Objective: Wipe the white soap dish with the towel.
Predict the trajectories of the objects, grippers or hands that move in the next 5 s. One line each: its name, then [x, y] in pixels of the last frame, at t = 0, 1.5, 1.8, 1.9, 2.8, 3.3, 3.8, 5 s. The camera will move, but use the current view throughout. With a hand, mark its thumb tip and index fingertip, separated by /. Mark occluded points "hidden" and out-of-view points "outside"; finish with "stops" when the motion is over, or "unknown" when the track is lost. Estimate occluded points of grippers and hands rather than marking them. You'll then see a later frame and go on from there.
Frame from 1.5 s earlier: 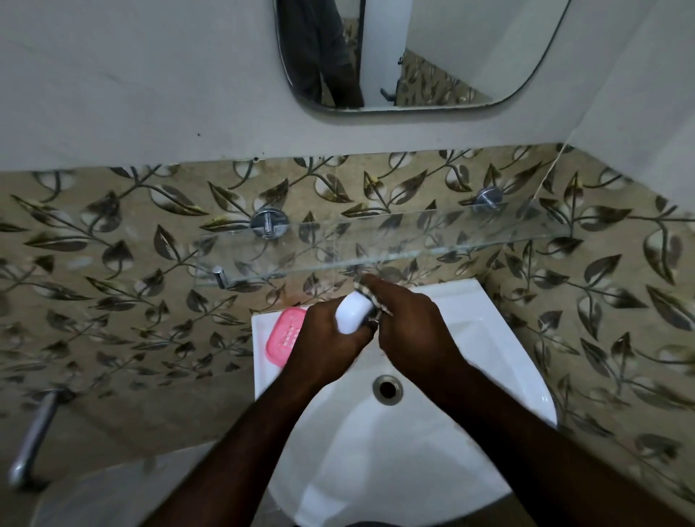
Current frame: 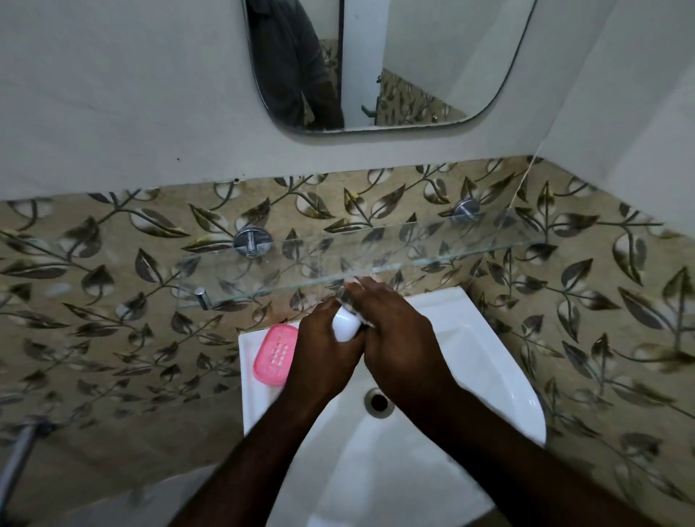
white soap dish: [347, 322] [321, 337] [315, 333] [314, 335] [321, 332] [324, 346] [341, 324] [329, 311]
checkered towel: [354, 309] [324, 328] [323, 325] [319, 327] [352, 333] [381, 355] [348, 311] [357, 337]
left hand: [368, 324]/[367, 311] [352, 342]/[346, 343] [340, 332]/[347, 338] [341, 331]/[343, 336] [336, 347]/[328, 342] [332, 363]/[332, 328] [360, 327]/[360, 339] [340, 327]/[346, 314]
right hand: [373, 322]/[349, 284] [350, 339]/[321, 300] [350, 336]/[320, 296] [357, 334]/[321, 298] [363, 324]/[333, 285] [353, 328]/[351, 293] [377, 338]/[342, 283] [353, 317]/[330, 273]

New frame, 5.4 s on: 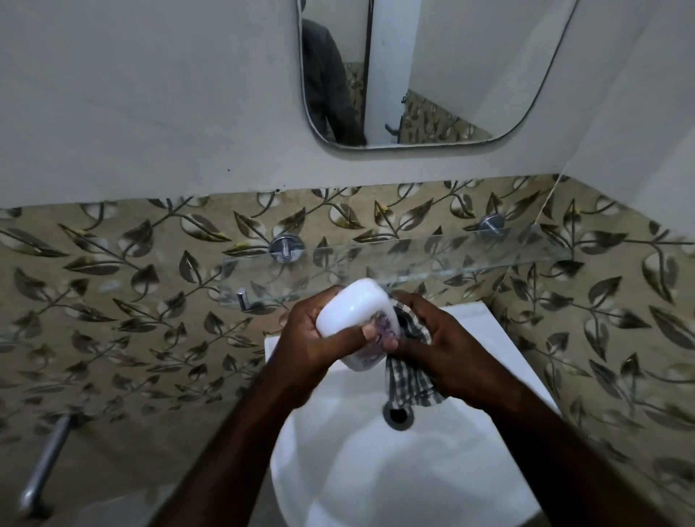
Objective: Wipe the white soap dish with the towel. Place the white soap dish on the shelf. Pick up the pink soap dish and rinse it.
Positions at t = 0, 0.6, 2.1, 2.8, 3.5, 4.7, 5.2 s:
white soap dish: [357, 322] [367, 324] [464, 270] [447, 243] stops
pink slotted soap dish: [292, 356] [292, 356] [292, 356] [292, 356] [292, 356] [305, 359] [310, 363]
checkered towel: [410, 362] [394, 320] [496, 327] [488, 321] [449, 337] [355, 381] [368, 394]
left hand: [374, 330]/[376, 302] [383, 339]/[375, 332] [480, 315]/[479, 280] [456, 266]/[454, 260] [436, 313]/[436, 311] [326, 368]/[281, 343] [319, 384]/[282, 354]
right hand: [384, 342]/[379, 301] [410, 335]/[387, 275] [490, 303]/[482, 262] [493, 298]/[490, 286] [437, 321]/[427, 309] [346, 356]/[344, 368] [369, 372]/[347, 349]

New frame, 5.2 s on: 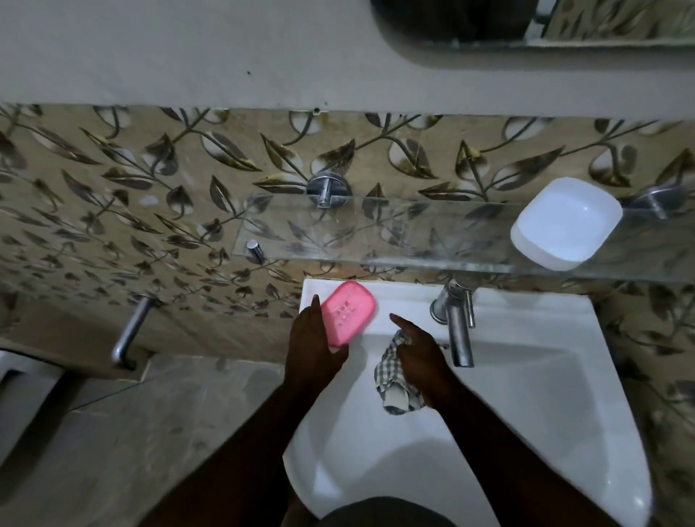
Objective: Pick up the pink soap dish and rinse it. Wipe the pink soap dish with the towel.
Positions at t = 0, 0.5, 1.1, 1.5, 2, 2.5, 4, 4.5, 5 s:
pink slotted soap dish: [347, 314] [385, 332] [386, 372] [376, 364] [375, 364] [371, 364] [378, 337] [383, 344] [379, 346]
checkered towel: [395, 375] [416, 380] [438, 405] [469, 398] [435, 401] [403, 390] [380, 399] [385, 412] [394, 429]
left hand: [345, 347]/[314, 304] [387, 371]/[347, 311] [360, 327]/[407, 344] [359, 330]/[408, 340] [356, 333]/[402, 329] [365, 320]/[414, 335] [365, 313]/[403, 353] [375, 316]/[402, 355] [366, 306]/[395, 321]
right hand: [403, 351]/[385, 318] [412, 323]/[402, 331] [412, 345]/[401, 347] [443, 369]/[451, 310] [431, 385]/[424, 337] [389, 356]/[392, 342] [372, 365]/[367, 358] [377, 379]/[375, 372] [379, 404]/[378, 401]

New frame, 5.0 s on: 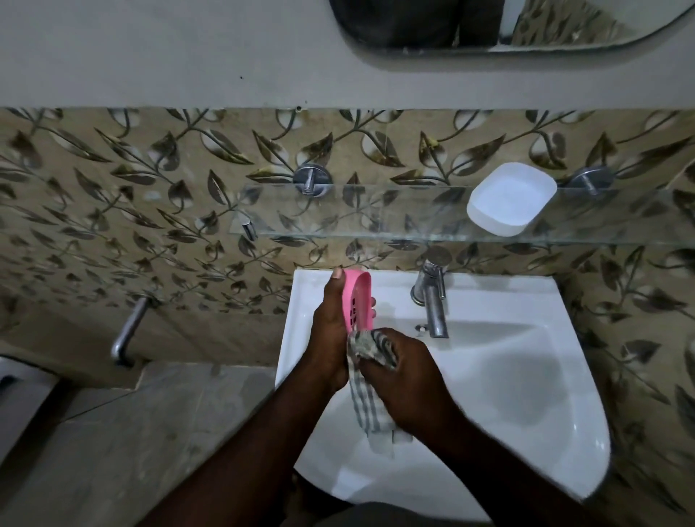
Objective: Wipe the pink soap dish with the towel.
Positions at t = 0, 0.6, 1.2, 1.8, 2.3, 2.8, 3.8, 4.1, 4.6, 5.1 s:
pink slotted soap dish: [357, 308] [362, 310] [369, 311] [359, 317] [362, 295] [361, 293] [350, 296] [355, 309] [347, 298] [333, 313]
checkered towel: [370, 375] [385, 376] [389, 373] [392, 370] [374, 355] [377, 354] [349, 359] [369, 374] [355, 365] [337, 373]
left hand: [345, 272]/[374, 292] [336, 278]/[383, 292] [334, 271]/[389, 287] [330, 279]/[368, 291] [338, 278]/[379, 290] [332, 265]/[378, 281] [331, 268]/[367, 288] [341, 276]/[370, 290] [332, 267]/[365, 282] [312, 293]/[352, 290]
right hand: [358, 355]/[356, 352] [368, 355]/[372, 357] [388, 379]/[368, 354] [385, 378]/[373, 356] [367, 364]/[351, 338] [372, 356]/[359, 331] [338, 356]/[333, 339] [374, 369]/[350, 349] [354, 362]/[339, 338] [334, 368]/[316, 336]

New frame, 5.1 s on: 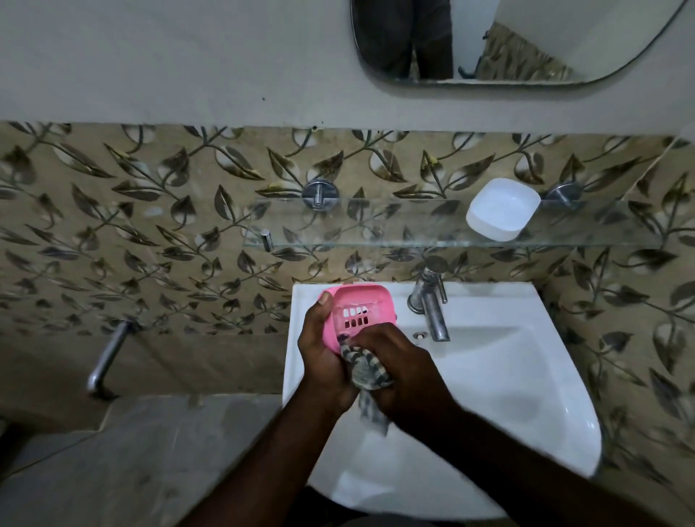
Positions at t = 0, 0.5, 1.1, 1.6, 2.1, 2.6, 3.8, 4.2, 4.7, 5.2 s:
pink slotted soap dish: [358, 315] [355, 315] [354, 312] [365, 305] [368, 303] [366, 300] [363, 301] [356, 305] [363, 308] [370, 310]
checkered towel: [367, 373] [378, 359] [376, 357] [367, 352] [369, 352] [378, 351] [393, 361] [389, 372] [398, 367] [402, 365]
left hand: [345, 295]/[370, 295] [335, 292]/[366, 286] [343, 290]/[365, 289] [360, 284]/[382, 291] [362, 284]/[387, 291] [356, 277]/[375, 277] [342, 269]/[380, 280] [332, 281]/[383, 288] [334, 273]/[390, 287] [345, 270]/[394, 292]
right hand: [362, 369]/[345, 338] [386, 363]/[360, 332] [373, 356]/[354, 335] [363, 353]/[349, 327] [364, 356]/[349, 327] [375, 353]/[356, 322] [382, 346]/[372, 327] [392, 377]/[367, 344] [407, 356]/[379, 337] [405, 348]/[388, 341]

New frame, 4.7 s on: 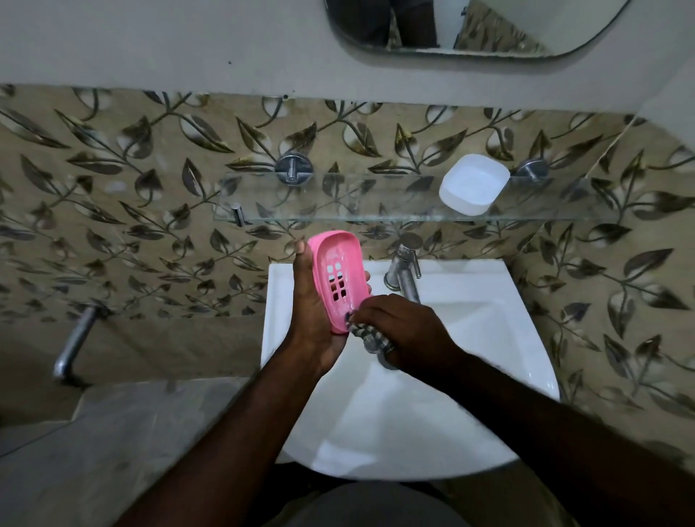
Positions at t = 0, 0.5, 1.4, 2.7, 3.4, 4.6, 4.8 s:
pink slotted soap dish: [338, 281] [345, 283] [342, 290] [341, 295] [350, 306] [386, 278] [390, 282]
checkered towel: [372, 338] [376, 336] [365, 346] [419, 312] [364, 283] [398, 312] [401, 306]
left hand: [308, 246]/[364, 261] [319, 244]/[368, 266] [328, 247]/[370, 280] [312, 260]/[361, 272] [338, 263]/[375, 271] [378, 232]/[409, 266] [383, 234]/[409, 264]
right hand: [381, 328]/[353, 309] [379, 320]/[362, 314] [369, 339]/[348, 324] [417, 286]/[394, 290] [361, 285]/[357, 269] [414, 317]/[381, 288] [411, 316]/[389, 281]

